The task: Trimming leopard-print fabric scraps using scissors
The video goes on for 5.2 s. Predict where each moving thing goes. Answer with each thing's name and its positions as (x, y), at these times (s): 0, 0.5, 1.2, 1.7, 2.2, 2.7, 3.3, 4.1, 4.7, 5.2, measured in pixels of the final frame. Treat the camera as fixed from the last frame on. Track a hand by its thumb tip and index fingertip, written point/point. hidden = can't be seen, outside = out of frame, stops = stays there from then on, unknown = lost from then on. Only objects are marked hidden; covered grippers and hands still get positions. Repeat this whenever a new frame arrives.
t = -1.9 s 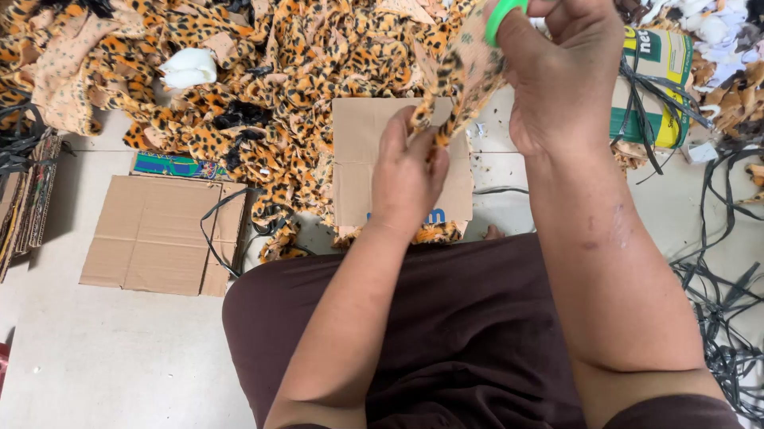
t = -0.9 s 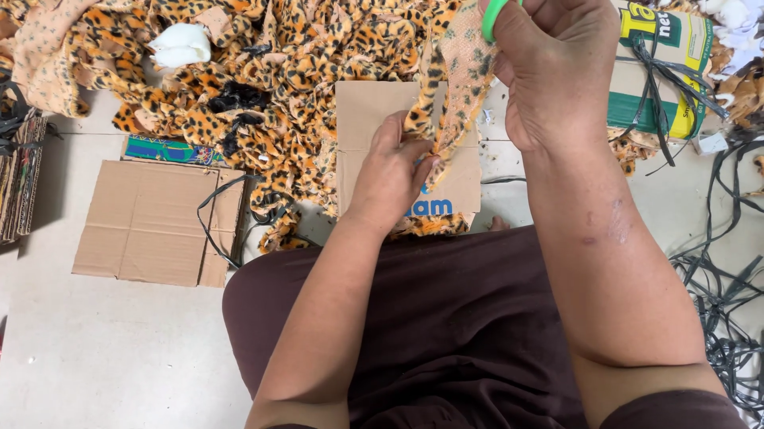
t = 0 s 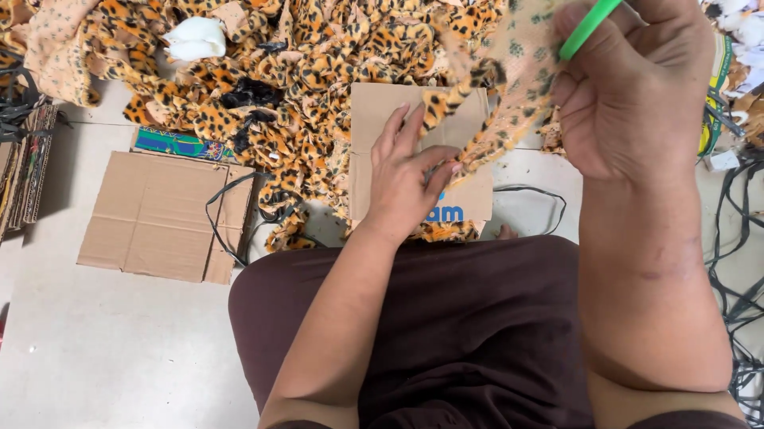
green-handled scissors: (592, 24) (534, 146) (521, 168) (501, 160) (508, 157) (534, 154) (456, 172) (531, 160) (513, 166) (491, 169)
narrow leopard-print fabric strip: (507, 89) (425, 158) (424, 178) (425, 179) (432, 181) (426, 176) (424, 177) (422, 180) (437, 186) (434, 183)
left hand: (456, 164)/(458, 156) (380, 157)/(369, 136) (343, 145)/(359, 134) (388, 151)/(389, 129) (390, 168)/(382, 154) (346, 144)/(366, 145) (392, 171)/(394, 168) (340, 183)/(339, 160) (412, 198)/(411, 159) (405, 186)/(404, 169)
right hand: (569, 10)/outside (515, 169)/(520, 160) (487, 186)/(510, 170) (493, 185)/(515, 162) (497, 175)/(522, 161) (507, 167)/(523, 155) (464, 176)/(470, 164) (509, 172)/(522, 157) (505, 177)/(513, 163) (486, 187)/(496, 172)

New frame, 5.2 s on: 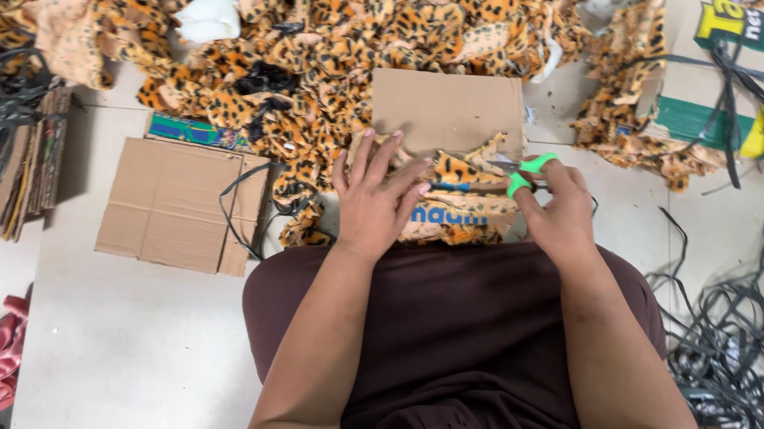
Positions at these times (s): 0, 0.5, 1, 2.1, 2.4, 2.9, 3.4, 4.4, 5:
green-handled scissors: (521, 169) (364, 89) outside (234, 14) outside outside (261, 118) (268, 106) (312, 73)
narrow leopard-print fabric strip: (456, 181) (432, 196) stops
wide leopard-print fabric scrap: hidden hidden hidden hidden hidden outside (260, 90) (259, 114) (264, 92)
left hand: (426, 186)/(426, 167) (279, 99)/(279, 79) (281, 84)/(281, 61) (266, 83)/(270, 99) (324, 103)/(282, 55) (213, 52)/(235, 42) (264, 70)/(277, 60) (265, 101)/(261, 65) (214, 68)/(260, 40)
right hand: (514, 188)/(526, 172) (345, 117)/(351, 98) (272, 31)/(279, 41) (233, 41)/(251, 47) (271, 2)/(274, 9) outside (259, 145)/(258, 144) (261, 135)/(262, 136) (300, 108)/(298, 117)

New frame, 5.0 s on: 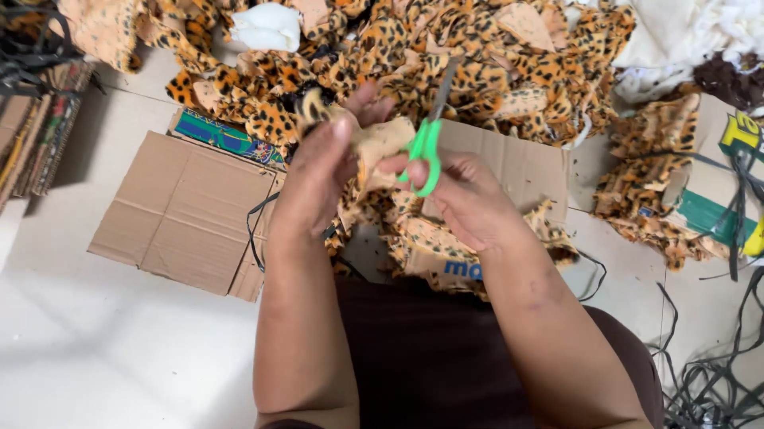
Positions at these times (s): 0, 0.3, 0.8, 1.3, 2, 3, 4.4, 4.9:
green-handled scissors: (429, 136) (655, 125) outside outside (618, 185) (597, 210) (574, 242) (603, 228)
narrow leopard-print fabric strip: (439, 241) (439, 241) (439, 241) (439, 241) (439, 241) (439, 241) (436, 239) (508, 260)
wide leopard-print fabric scrap: (375, 145) (457, 158) (623, 237) (667, 188) (519, 194) (510, 195) (492, 192) (492, 192)
left hand: (346, 120)/(374, 89) (447, 236)/(392, 268) (732, 206)/(709, 255) (613, 196)/(605, 152) (452, 219)/(464, 208) (445, 203)/(469, 173) (543, 290)/(548, 275) (538, 278)/(537, 273)
right hand: (414, 171)/(394, 171) (613, 159)/(566, 145) (715, 272)/outside outside (599, 214)/(620, 203) (584, 234)/(594, 214) (567, 274)/(591, 244) (589, 251)/(601, 227)

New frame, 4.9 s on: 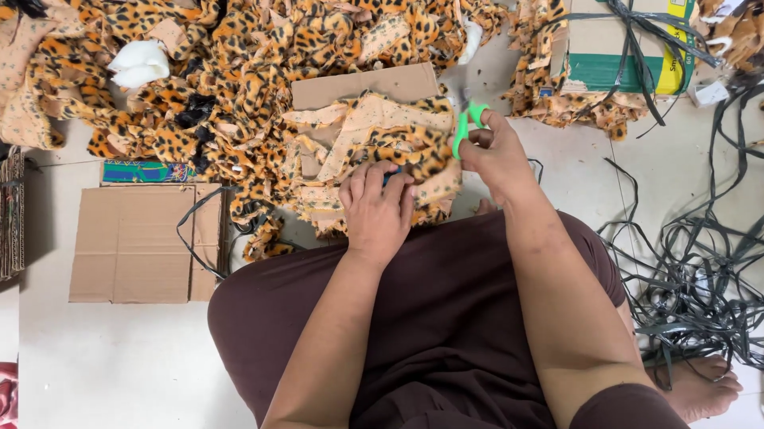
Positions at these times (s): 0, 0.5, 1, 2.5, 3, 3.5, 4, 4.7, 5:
green-handled scissors: (466, 119) (462, 148) (456, 141) (402, 138) (248, 54) outside (210, 94) (186, 82) (172, 75)
narrow leopard-print fabric strip: (420, 185) (390, 193) (383, 187) (375, 196) stops
wide leopard-print fabric scrap: (370, 126) (370, 126) (370, 126) (358, 120) (297, 141) stops
small black scrap: hidden hidden (199, 150) (199, 150) (199, 150) (180, 102) (179, 133) (177, 171) (177, 171)
left hand: (409, 186)/(407, 182) (309, 205)/(312, 195) (299, 188)/(295, 181) (345, 151)/(337, 121) (252, 97)/(246, 96) (157, 99)/(153, 91) (217, 130)/(210, 126) (106, 96)/(195, 79) (161, 86)/(162, 66)
right hand: (460, 145)/(468, 120) (462, 183)/(473, 154) (462, 170)/(469, 141) (388, 152)/(400, 126) (237, 76)/(245, 68) outside (219, 110)/(237, 111) unknown

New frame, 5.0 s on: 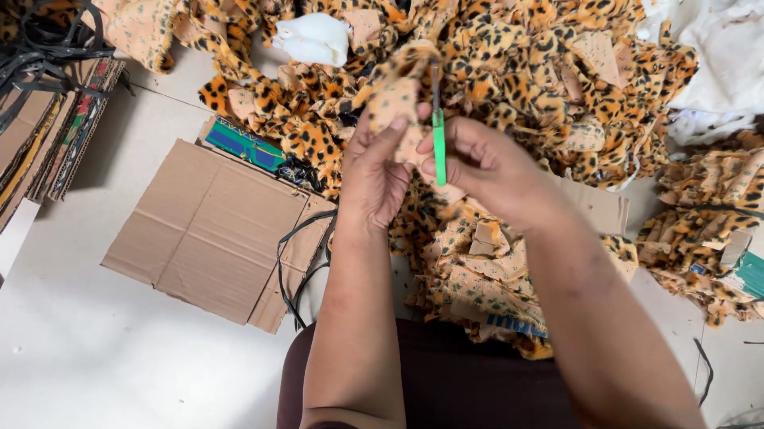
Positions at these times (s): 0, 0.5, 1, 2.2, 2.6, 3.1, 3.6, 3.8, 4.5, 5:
green-handled scissors: (438, 129) (441, 108) (406, 187) (391, 137) (437, 114) (447, 193) outside hidden outside outside
leopard-print fabric scrap with tail: (400, 113) (397, 115) (402, 126) (357, 121) (360, 133) (372, 238) outside outside (735, 319) outside
left hand: (397, 120)/(396, 91) (373, 150)/(384, 136) (399, 137)/(401, 121) (347, 148)/(357, 114) (349, 106)/(360, 91) (337, 186)/(348, 171) (594, 359)/(574, 271) unknown
right hand: (427, 171)/(413, 152) (412, 129)/(403, 132) (408, 205)/(406, 198) (394, 165)/(407, 175) (436, 140)/(402, 155) (437, 228)/(409, 237) outside unknown

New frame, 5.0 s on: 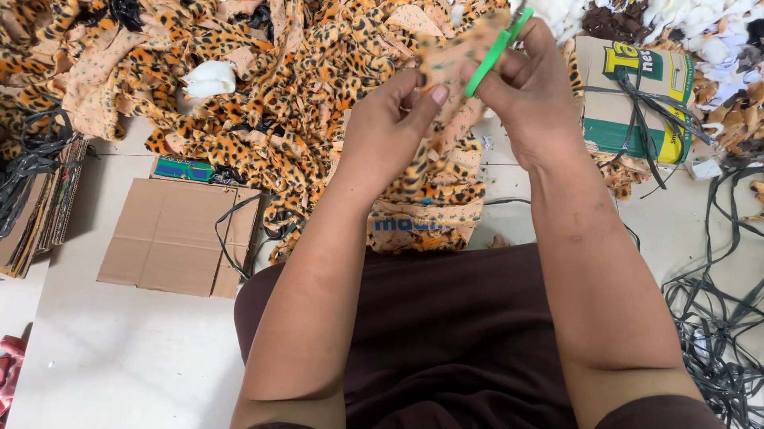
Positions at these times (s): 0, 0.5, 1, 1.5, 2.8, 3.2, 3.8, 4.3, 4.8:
green-handled scissors: (499, 48) (493, 43) (538, 2) hidden (481, 102) (434, 137) (448, 143) (501, 158) (512, 162)
leopard-print fabric scrap with tail: (451, 89) (468, 105) (499, 71) (495, 40) (422, 105) (410, 130) (413, 122) stops
left hand: (443, 94)/(434, 112) (446, 117)/(438, 99) (448, 122)/(440, 85) (437, 76)/(438, 56) (359, 106)/(376, 90) (396, 138)/(387, 119) (322, 155)/(329, 132) (346, 177)/(352, 170) (380, 161)/(385, 160)
right hand: (463, 70)/(487, 21) (464, 81)/(490, 51) (529, 0)/outside outside (465, 117)/(470, 105) (432, 154)/(439, 142) (429, 156)/(428, 134) (477, 164)/(482, 146) (492, 164)/(501, 156)

